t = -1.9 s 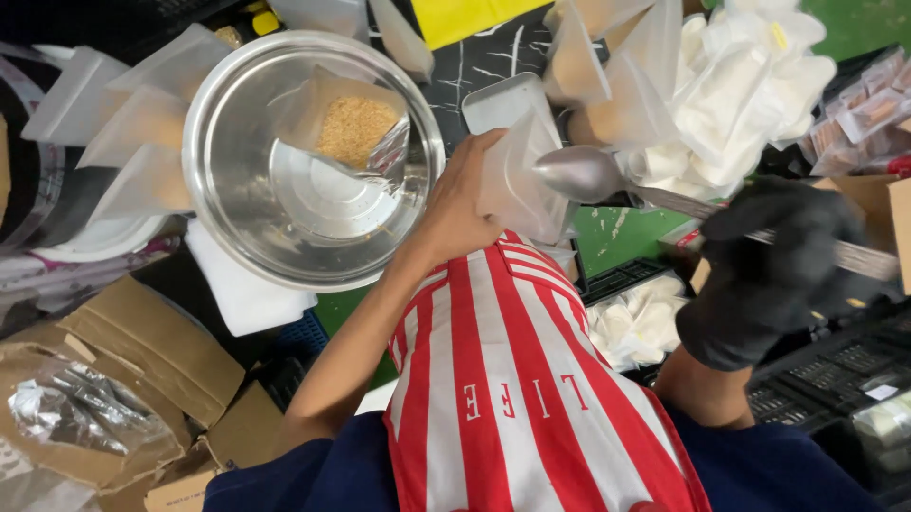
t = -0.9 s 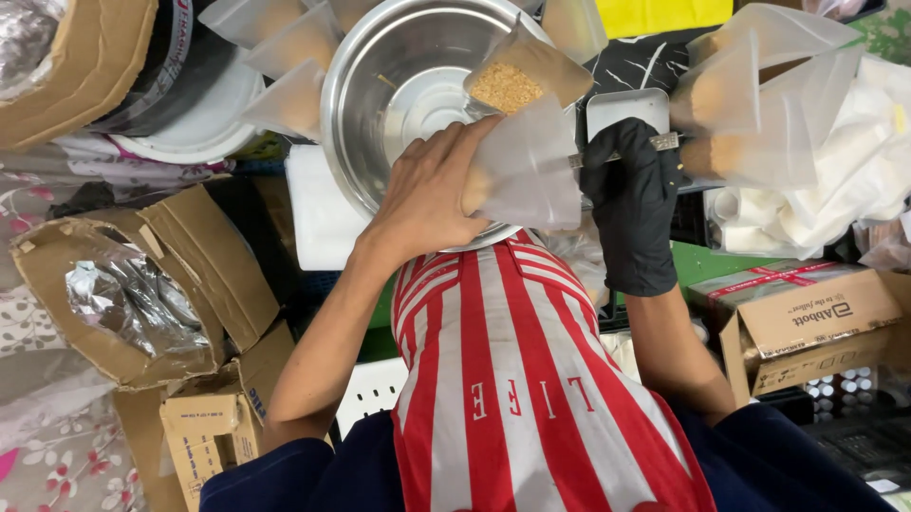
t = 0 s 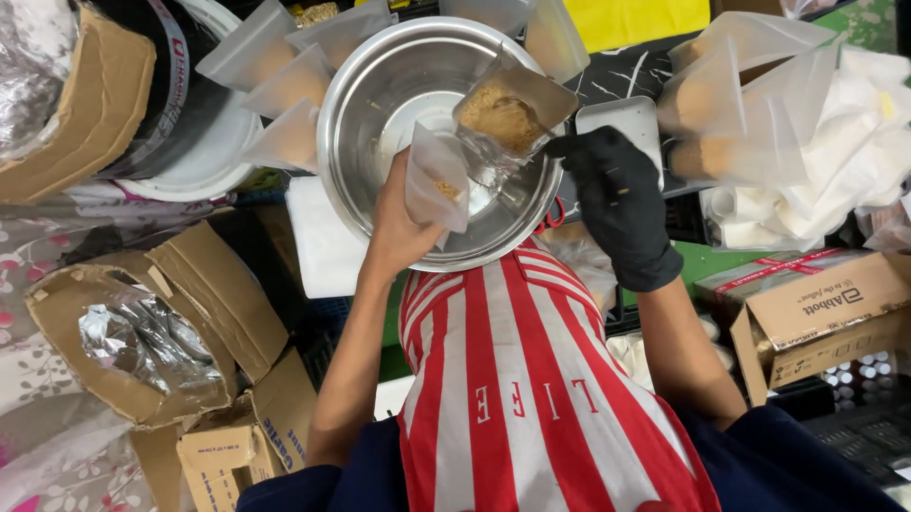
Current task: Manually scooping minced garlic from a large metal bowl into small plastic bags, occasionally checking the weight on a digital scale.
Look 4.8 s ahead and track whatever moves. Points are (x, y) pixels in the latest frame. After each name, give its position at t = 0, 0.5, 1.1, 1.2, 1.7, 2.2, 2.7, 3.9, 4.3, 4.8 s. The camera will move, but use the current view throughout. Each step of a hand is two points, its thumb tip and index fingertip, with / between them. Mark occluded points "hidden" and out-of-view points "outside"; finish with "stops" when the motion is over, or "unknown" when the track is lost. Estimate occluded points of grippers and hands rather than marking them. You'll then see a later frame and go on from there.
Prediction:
metal spoon: (552, 137) (796, 127) (878, 141) (879, 133) (876, 119) (892, 133) (839, 89) (521, 182) (500, 172) (562, 60)
frosted plastic pouch: (436, 181) (631, 207) (665, 130) (666, 128) (666, 128) (666, 129) (664, 213) (468, 255) (455, 257) (401, 226)
left hand: (460, 204)/(432, 145) (619, 240)/(635, 146) (644, 191)/(641, 95) (631, 193)/(631, 100) (641, 189)/(659, 92) (670, 164)/(673, 82) (672, 221)/(722, 163) (426, 210)/(530, 215) (419, 209)/(524, 220) (387, 207)/(440, 169)
right hand: (586, 155)/(559, 152) (909, 165)/(849, 156) outside outside outside outside outside (518, 89)/(518, 164) (503, 75)/(509, 140) (652, 12)/(633, 32)

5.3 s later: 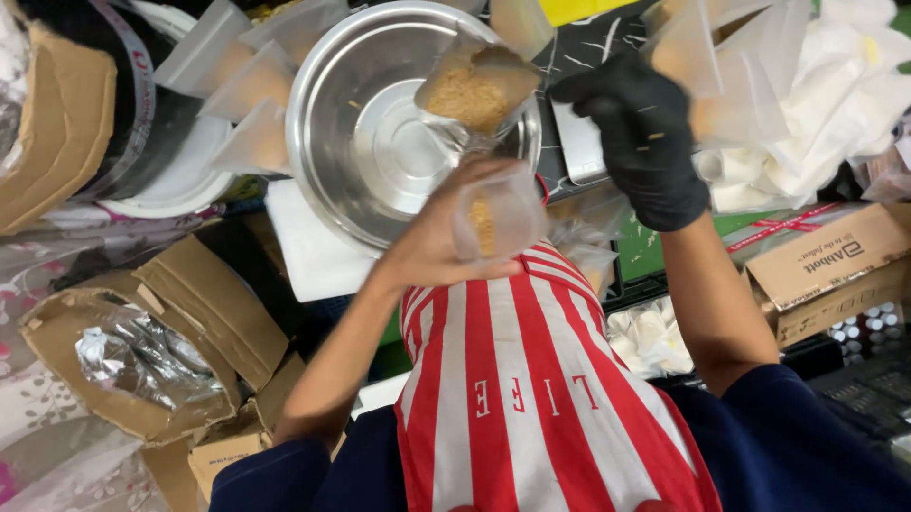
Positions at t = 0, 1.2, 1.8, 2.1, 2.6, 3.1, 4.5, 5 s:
metal spoon: (548, 88) (838, 62) (850, 88) (885, 83) (614, 164) (438, 186) (510, 107) (494, 147)
frosted plastic pouch: (498, 216) (650, 90) (653, 94) (655, 131) (457, 178) (412, 179) (391, 157) (408, 141)
left hand: (518, 269)/(519, 166) (560, 182)/(562, 157) (665, 145)/(646, 38) (661, 165)/(641, 86) (485, 210)/(430, 123) (430, 215)/(385, 124) (427, 167)/(359, 119) (447, 161)/(366, 92)
right hand: (605, 93)/(567, 91) outside outside outside (776, 159)/(717, 146) (477, 166)/(461, 199) (565, 94)/(535, 104) (551, 161)/(538, 198)

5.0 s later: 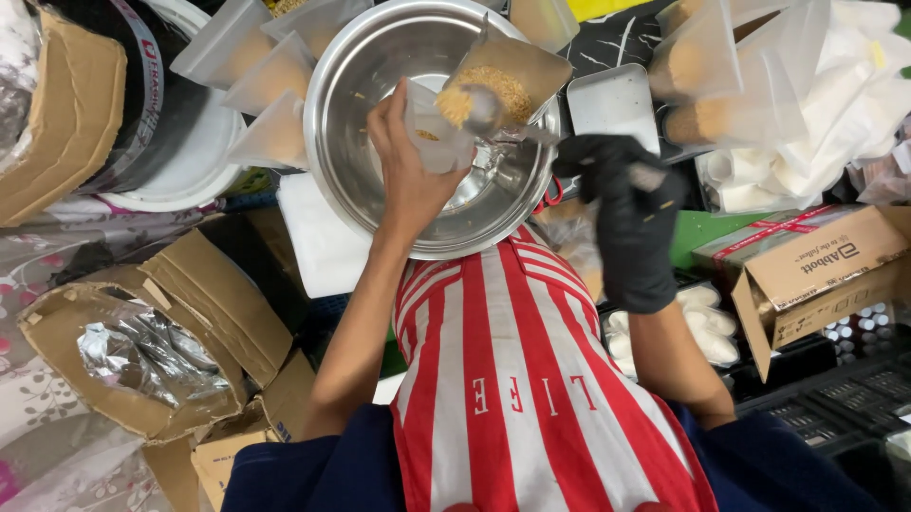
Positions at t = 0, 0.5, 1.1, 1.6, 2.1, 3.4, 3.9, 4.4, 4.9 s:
metal spoon: (541, 137) (599, 107) (847, 106) (891, 80) (886, 69) (564, 95) (519, 98) (579, 87) (532, 147)
frosted plastic pouch: (437, 132) (471, 150) (683, 101) (682, 88) (682, 88) (441, 214) (407, 185) (423, 138) (454, 121)
left hand: (473, 154)/(398, 81) (501, 184)/(447, 94) (674, 138)/(696, 52) (620, 152)/(641, 66) (626, 153)/(630, 86) (492, 225)/(410, 166) (450, 198)/(376, 143) (462, 159)/(391, 94) (473, 157)/(426, 78)
right hand: (602, 150)/(582, 189) (630, 131)/(618, 129) outside outside outside (578, 80)/(570, 82) (540, 65)/(520, 79) (664, 60)/(615, 77) (582, 161)/(560, 153)

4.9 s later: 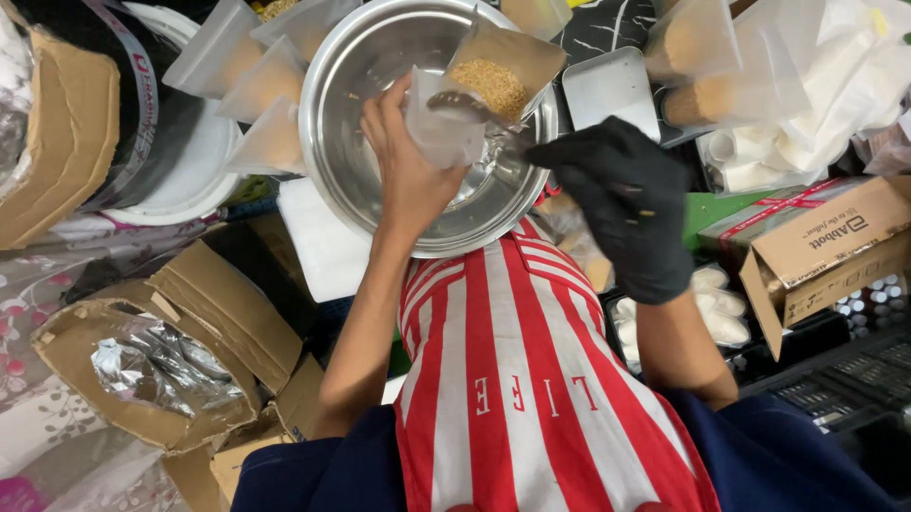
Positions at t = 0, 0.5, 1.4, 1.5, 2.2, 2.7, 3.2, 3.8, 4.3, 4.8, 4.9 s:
metal spoon: (520, 144) (835, 121) (816, 58) (818, 55) (843, 74) (855, 87) (866, 87) (673, 54) (525, 93) stops
frosted plastic pouch: (444, 121) (678, 94) (647, 85) (647, 85) (647, 85) (647, 85) (647, 85) (640, 146) (509, 222) (423, 202) (413, 215)
left hand: (465, 155)/(412, 80) (674, 131)/(688, 47) (623, 134)/(621, 69) (628, 135)/(636, 63) (643, 140)/(666, 31) (670, 149)/(675, 26) (656, 144)/(669, 27) (685, 169)/(657, 87) (510, 260)/(491, 93) (423, 246)/(400, 235) (390, 223)/(374, 242)
right hand: (571, 155)/(549, 148) outside outside outside outside outside outside (845, 25)/(788, 40) (584, 159)/(558, 86) (427, 228)/(434, 218) (399, 234)/(417, 223)

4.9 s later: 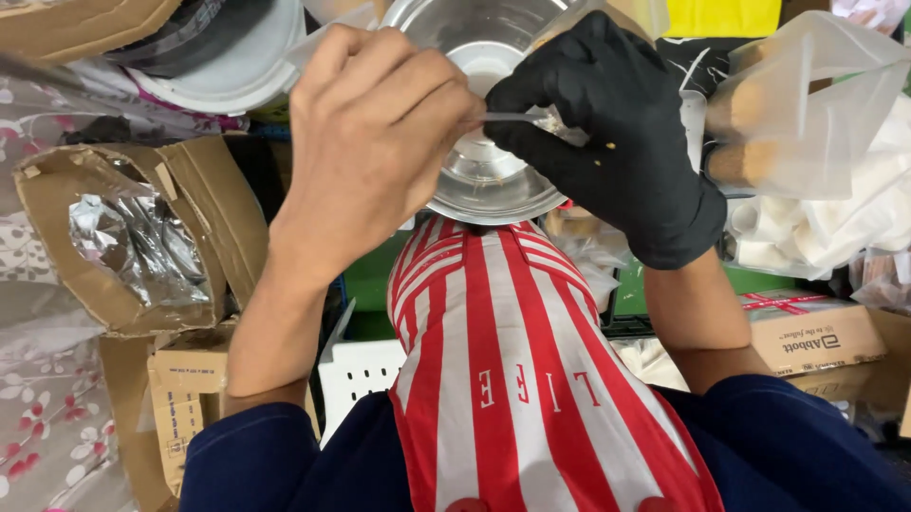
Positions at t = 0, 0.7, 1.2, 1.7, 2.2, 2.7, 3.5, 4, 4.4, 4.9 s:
frosted plastic pouch: (491, 117) (385, 135) (646, 170) (722, 41) (746, 27) stops
frosted plastic pouch: hidden hidden (358, 163) (358, 163) (358, 163) (359, 167) (383, 232) (494, 86) (523, 62) (451, 149)
left hand: (488, 91)/(460, 111) (378, 157)/(340, 141) (386, 237)/(365, 183) (371, 226)/(379, 211) (340, 213)/(356, 196) (331, 226)/(351, 213) (367, 230)/(361, 233) (403, 155)/(384, 91) (467, 157)/(459, 166) (532, 200)/(492, 212)
right hand: (484, 115)/(506, 109) (429, 116)/(419, 142) (678, 159)/(704, 173) (760, 39)/(786, 33) outside (809, 48)/(794, 40) (380, 258)/(422, 132) (548, 80)/(523, 53) (623, 51)/(594, 81) (513, 209)/(523, 202)

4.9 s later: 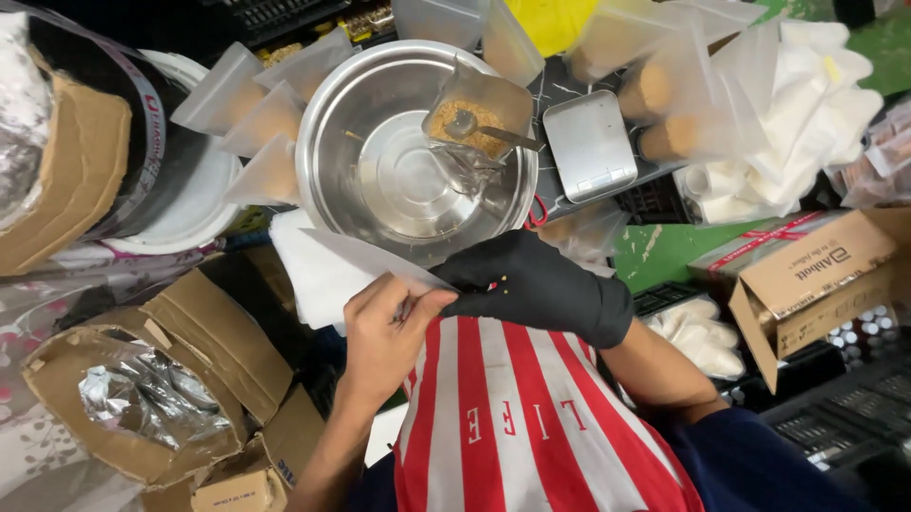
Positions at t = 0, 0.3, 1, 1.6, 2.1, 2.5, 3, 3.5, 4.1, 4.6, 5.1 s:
metal spoon: (494, 132) (494, 132) (494, 132) (494, 132) (494, 132) (494, 132) (494, 132) (494, 132) (494, 132) (494, 132) (506, 111)
frosted plastic pouch: (373, 266) (357, 259) (370, 150) (312, 162) (400, 191) (411, 205) (394, 209) (373, 204) (389, 318) (415, 288) (396, 276)
left hand: (455, 288)/(427, 307) (439, 279)/(429, 310) (412, 255)/(409, 251) (382, 246)/(400, 208) (313, 202)/(303, 206) (315, 209)/(318, 218) (302, 214)/(311, 222) (277, 212)/(282, 224) (388, 333)/(377, 231) (448, 300)/(449, 239) (401, 267)/(367, 218)
right hand: (441, 303)/(447, 294) (445, 286)/(454, 275) (436, 231)/(439, 225) (425, 209)/(409, 208) (467, 164)/(469, 188) (483, 181)/(479, 193) (478, 196)/(469, 205) (440, 194)/(453, 226) (424, 320)/(466, 306) (459, 271)/(447, 253) (522, 139)/(553, 83)

